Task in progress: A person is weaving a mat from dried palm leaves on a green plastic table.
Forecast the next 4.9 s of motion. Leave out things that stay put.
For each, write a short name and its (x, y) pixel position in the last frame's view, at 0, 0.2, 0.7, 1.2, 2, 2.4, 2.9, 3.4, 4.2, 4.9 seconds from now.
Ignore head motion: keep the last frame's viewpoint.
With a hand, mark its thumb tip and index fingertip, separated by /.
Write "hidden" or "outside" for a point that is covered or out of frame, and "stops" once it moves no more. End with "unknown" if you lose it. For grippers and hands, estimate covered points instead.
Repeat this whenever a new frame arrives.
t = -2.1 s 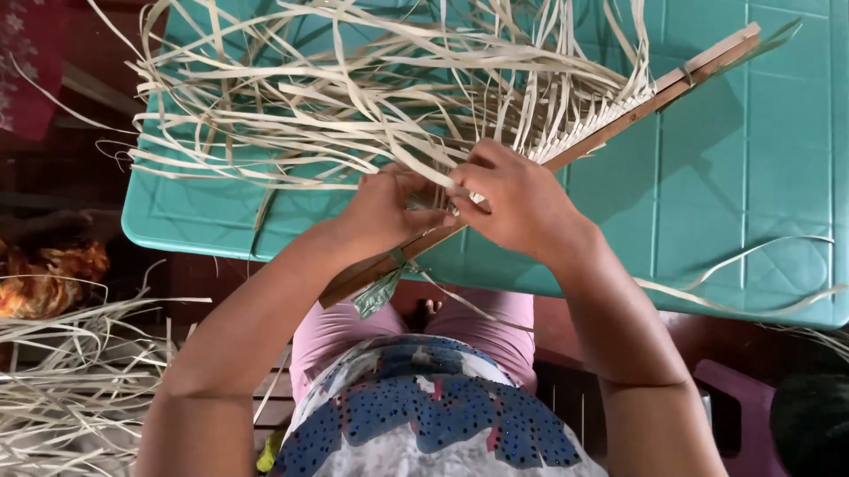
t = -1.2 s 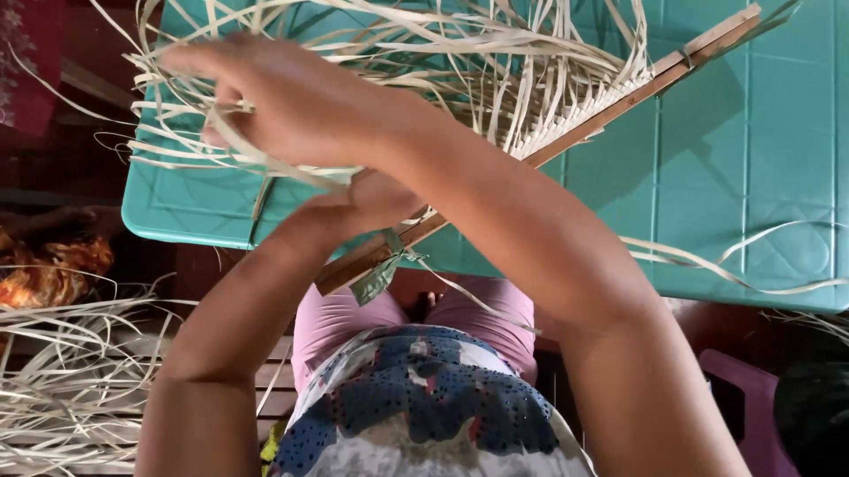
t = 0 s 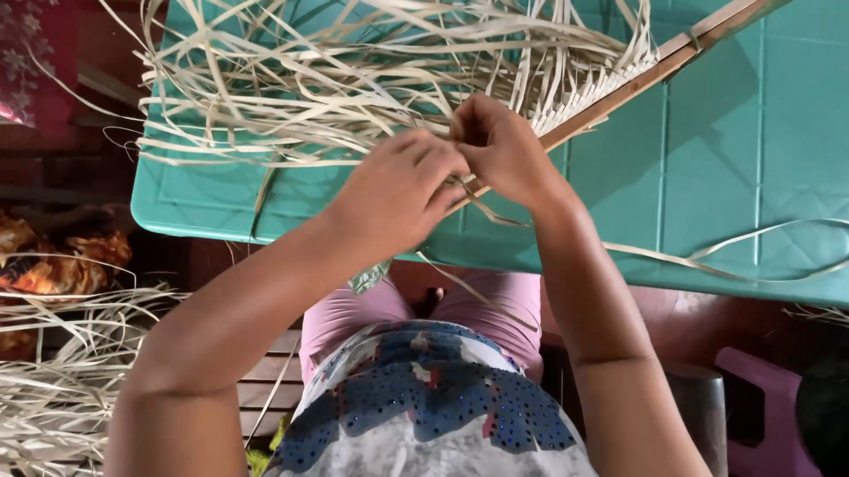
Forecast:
palm-leaf weaving on wooden clamp stick: (537, 126) (543, 119) (533, 120) (527, 120) (524, 126) (519, 127) (519, 127) (525, 131) (528, 126) (520, 137)
long dried palm leaf strip: hidden hidden (465, 79) (468, 55) (465, 65) (438, 66) (465, 71) (473, 69) (463, 78) (378, 111)
left hand: (454, 191)/(455, 178) (433, 170)/(433, 154) (435, 174)/(412, 184) (435, 174)/(421, 189) (444, 176)/(436, 180) (446, 180)/(431, 178) (448, 181)/(430, 187) (437, 182)/(415, 193) (440, 178)/(434, 177) (444, 179)/(432, 193)
right hand: (460, 146)/(455, 136) (458, 133)/(455, 117) (466, 88)/(475, 105) (459, 154)/(456, 138) (450, 157)/(456, 152) (448, 155)/(454, 151) (457, 165)/(462, 158) (455, 186)/(455, 162) (458, 159)/(458, 149) (449, 213)/(452, 216)

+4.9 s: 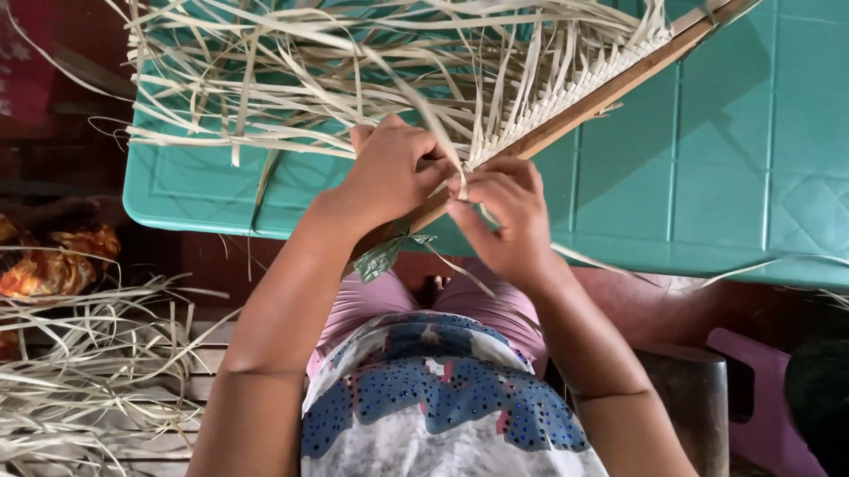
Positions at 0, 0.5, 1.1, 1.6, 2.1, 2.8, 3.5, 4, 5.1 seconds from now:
palm-leaf weaving on wooden clamp stick: (533, 117) (528, 118) (536, 113) (539, 103) (539, 107) (521, 108) (528, 101) (529, 97) (527, 109)
long dried palm leaf strip: (398, 82) (661, 166) (601, 252) stops
right hand: (460, 198)/(463, 200) (697, 164)/(698, 204) (486, 165)/(485, 178) (525, 128)/(543, 120) (481, 199)/(485, 184) (484, 70)/(500, 87) (460, 136)/(489, 147) (462, 141)/(457, 126) (490, 85)/(500, 107)

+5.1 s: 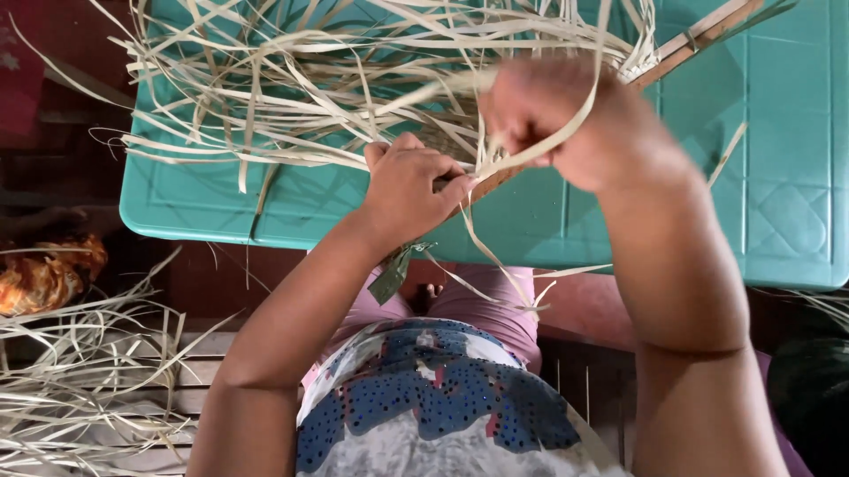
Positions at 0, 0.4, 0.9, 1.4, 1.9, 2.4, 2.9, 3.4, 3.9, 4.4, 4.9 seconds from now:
palm-leaf weaving on wooden clamp stick: (533, 133) (534, 128) (551, 131) (551, 131) (561, 126) (541, 130) stops
long dried palm leaf strip: (600, 268) (600, 268) (600, 268) (600, 268) (600, 268) (642, 233) (664, 189) (638, 191) (638, 191) (638, 191) (628, 148)
left hand: (467, 178)/(458, 201) (478, 158)/(422, 188) (538, 23)/(487, 53) (389, 5)/(334, 4) (471, 176)/(462, 188) (449, 175)/(433, 181) (452, 172)/(446, 181) (458, 175)/(452, 179) (462, 172)/(458, 184) (459, 171)/(453, 179) (456, 176)/(446, 181)
right hand: (509, 116)/(518, 137) (520, 172)/(521, 197) (766, 16)/(717, 36) (599, 16)/(576, 48) (388, 93)/(364, 57) (474, 203)/(478, 197) (476, 147)/(486, 147) (480, 144)/(504, 162) (459, 217)/(465, 210) (487, 221)/(489, 218) (490, 146)/(497, 146)

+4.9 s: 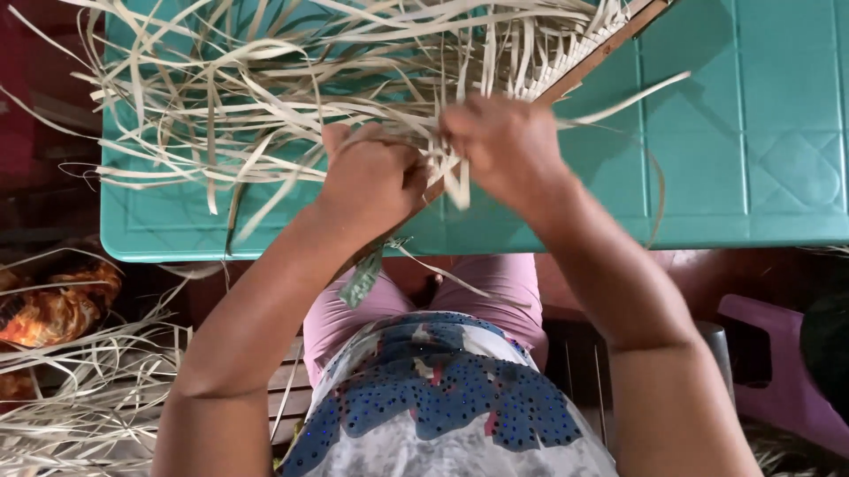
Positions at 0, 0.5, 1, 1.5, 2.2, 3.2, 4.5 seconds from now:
left hand: (420, 168)/(411, 175) (430, 169)/(411, 178) (430, 166)/(416, 184) (439, 161)/(399, 181) (434, 167)/(420, 178) (434, 161)/(412, 175) (414, 169)/(409, 167)
right hand: (447, 134)/(454, 133) (446, 134)/(448, 145) (440, 194)/(453, 194) (673, 6)/(702, 49) (406, 40)/(459, 76) (454, 193)/(480, 181) (423, 152)/(433, 145)

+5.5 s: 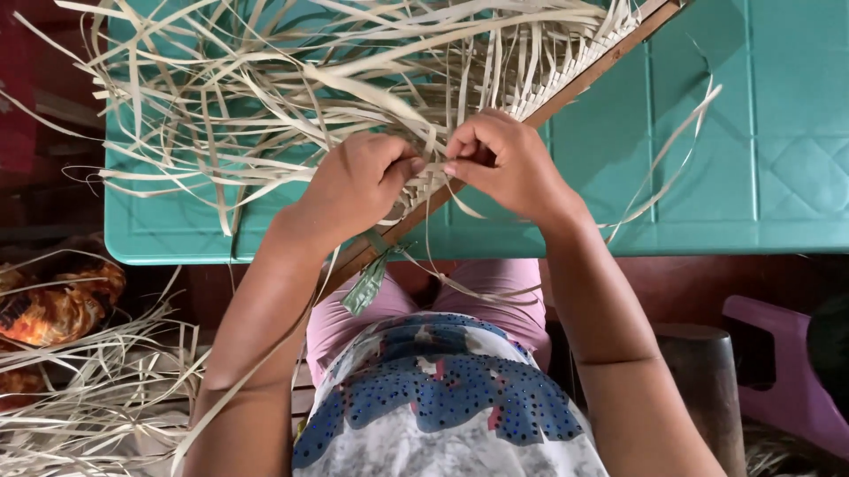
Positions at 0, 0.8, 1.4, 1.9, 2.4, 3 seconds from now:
long dried palm leaf strip: (352, 86) (380, 117) (385, 100) (373, 144) (724, 189) (620, 240)
left hand: (414, 163)/(408, 177) (426, 168)/(414, 186) (420, 172)/(419, 194) (418, 175)/(425, 185) (424, 172)/(416, 189) (430, 167)/(408, 193)
right hand: (451, 166)/(452, 153) (427, 145)/(426, 151) (442, 150)/(446, 150) (435, 203)/(429, 199) (796, 188)/(742, 211) (450, 231)/(463, 254)

